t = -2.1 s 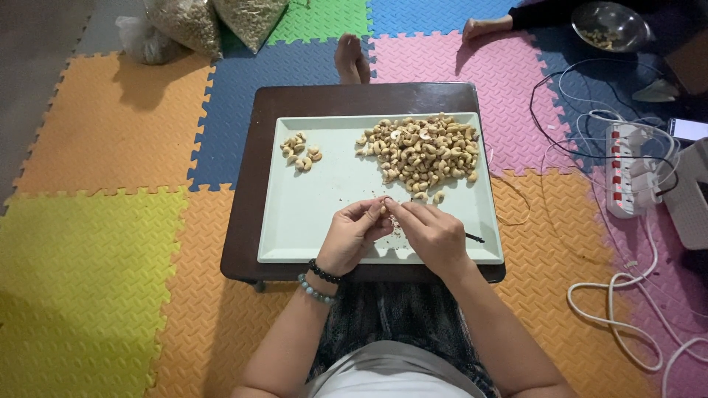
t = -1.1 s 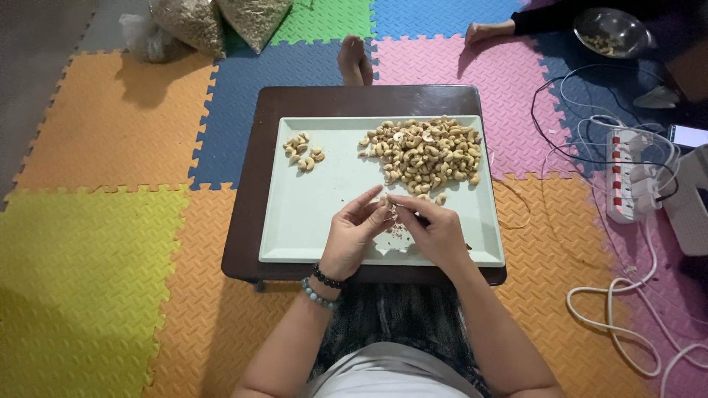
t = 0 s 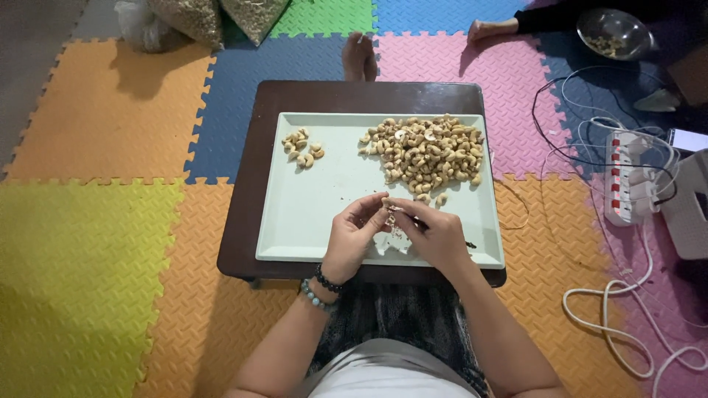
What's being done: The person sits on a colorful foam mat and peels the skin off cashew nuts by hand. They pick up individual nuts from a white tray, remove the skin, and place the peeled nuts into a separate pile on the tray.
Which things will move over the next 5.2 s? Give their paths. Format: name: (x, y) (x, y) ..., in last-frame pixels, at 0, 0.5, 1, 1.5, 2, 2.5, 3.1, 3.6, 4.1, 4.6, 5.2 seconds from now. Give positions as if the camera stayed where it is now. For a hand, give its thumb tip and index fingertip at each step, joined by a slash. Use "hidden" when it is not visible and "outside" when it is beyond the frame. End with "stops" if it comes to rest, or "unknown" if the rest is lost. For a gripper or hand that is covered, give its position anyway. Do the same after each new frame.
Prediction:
small black-handled knife: (428, 227) (436, 226) (433, 229) (434, 229) (430, 232) (436, 231) (434, 232) (438, 230) (436, 226) (435, 220) (444, 230)
cashew nut: hidden hidden hidden hidden hidden hidden hidden hidden hidden (389, 184) (394, 205)
left hand: (388, 209)/(386, 193) (388, 211)/(389, 194) (387, 209)/(383, 194) (389, 211)/(386, 196) (379, 207)/(385, 197) (381, 203)/(383, 202) (382, 204)/(390, 205) (349, 176)/(347, 181) (356, 153)/(362, 149) (390, 190)/(391, 176) (392, 207)/(392, 199)
right hand: (393, 214)/(389, 199) (402, 210)/(391, 202) (393, 211)/(388, 200) (397, 209)/(391, 201) (399, 212)/(394, 204) (409, 210)/(405, 201) (407, 213)/(402, 202) (407, 217)/(401, 208) (407, 214)/(402, 205) (408, 209)/(400, 195) (410, 213)/(402, 205)

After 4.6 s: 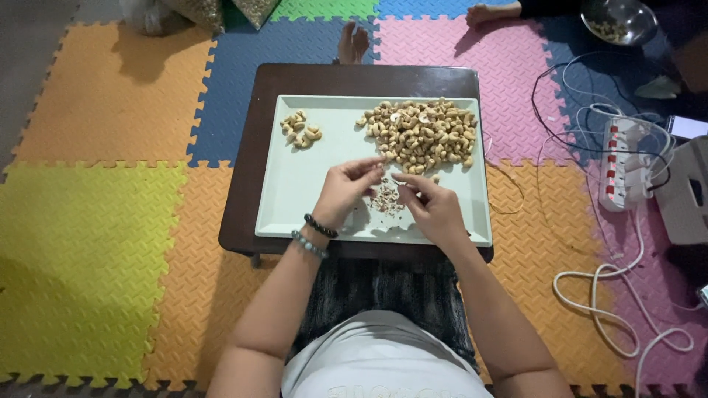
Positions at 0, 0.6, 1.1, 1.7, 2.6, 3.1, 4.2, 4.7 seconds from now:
small black-handled knife: (427, 201) (435, 212) (437, 215) (422, 211) stops
cashew nut: (383, 166) (387, 187) (391, 190) (381, 184) stops
left hand: (384, 172)/(385, 158) (385, 189)/(386, 182) (389, 191)/(389, 185) (379, 185)/(378, 179) (383, 189)/(382, 179) (386, 191)/(384, 181) (387, 194)/(380, 182) (389, 196)/(382, 181)
right hand: (400, 190)/(393, 177) (402, 194)/(394, 186) (402, 198)/(396, 193) (396, 190)/(389, 181) stops

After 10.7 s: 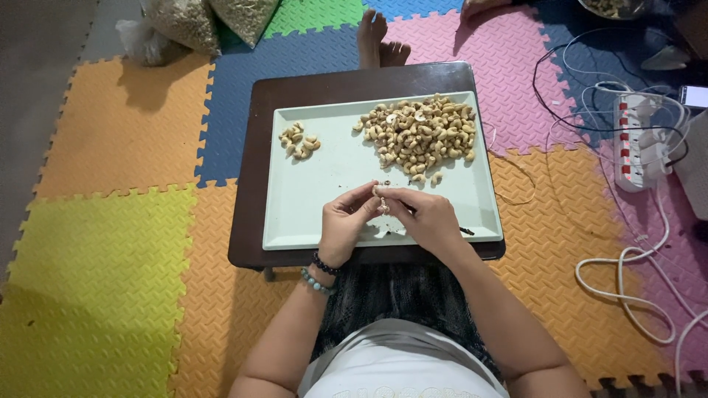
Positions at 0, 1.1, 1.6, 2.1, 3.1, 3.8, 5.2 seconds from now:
small black-handled knife: (424, 214) (423, 212) (425, 213) (422, 210) (451, 208) (449, 210) (426, 209)
left hand: (383, 197)/(377, 182) (379, 192)/(381, 182) (372, 190)/(378, 190) (372, 191)/(377, 183) (365, 141)/(370, 133) (374, 154)/(378, 140) (384, 194)/(383, 174)
right hand: (387, 197)/(379, 188) (387, 198)/(379, 185) (393, 195)/(384, 184) (389, 196)/(379, 183) (416, 191)/(415, 181) (415, 193)/(413, 176) (390, 195)/(384, 182)

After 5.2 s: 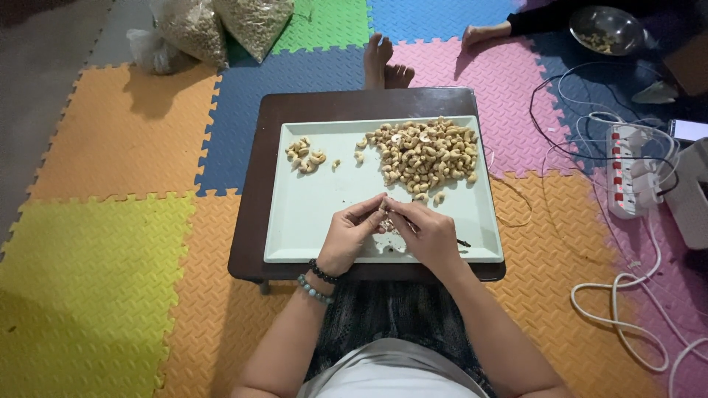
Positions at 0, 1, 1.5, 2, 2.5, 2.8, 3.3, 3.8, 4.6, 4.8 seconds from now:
small black-handled knife: (426, 228) (426, 227) (427, 227) (429, 226) (426, 226) (428, 226) (429, 226) (425, 228) (433, 219) (440, 224)
cashew nut: (384, 202) (383, 204) (382, 206) (381, 205) (382, 205) (383, 209) (380, 204) (378, 209) (375, 203) (364, 197)
left hand: (384, 211)/(384, 192) (384, 212)/(385, 197) (384, 215)/(384, 198) (382, 212)/(383, 200) (382, 211)/(386, 201) (385, 216)/(385, 202) (380, 207)/(384, 200) (379, 209)/(384, 202) (368, 199)/(381, 200) (356, 195)/(364, 196)
right hand: (390, 213)/(385, 200) (392, 212)/(385, 200) (392, 214)/(386, 202) (394, 208)/(388, 200) (393, 209)/(386, 201) (391, 212)/(385, 204) (396, 207)/(389, 199) (389, 208)/(386, 205) (406, 199)/(399, 187) (409, 208)/(405, 197)

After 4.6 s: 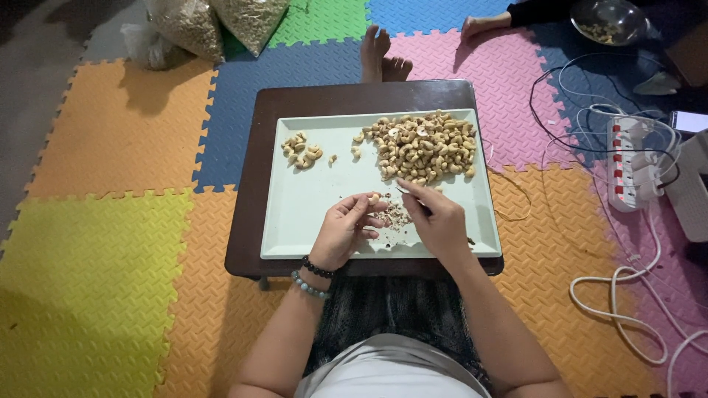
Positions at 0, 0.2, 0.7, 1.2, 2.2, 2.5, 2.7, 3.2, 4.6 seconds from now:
small black-handled knife: (431, 214) (439, 219) (436, 224) (437, 224) (422, 225) stops
cashew nut: (356, 151) (356, 151) hidden hidden (383, 203) stops
left hand: (366, 195)/(379, 196) (354, 190)/(362, 192) (366, 156)/(356, 153) (364, 196)/(366, 189) (385, 205)/(384, 193) (386, 206)/(381, 194) (388, 207)/(381, 194) (390, 209)/(382, 197) (389, 211)/(380, 201)
right hand: (404, 195)/(397, 182) (408, 204)/(403, 192) (403, 210)/(403, 198) (405, 212)/(401, 199) (392, 215)/(385, 196) (390, 210)/(383, 193) (392, 209)/(384, 196) stops

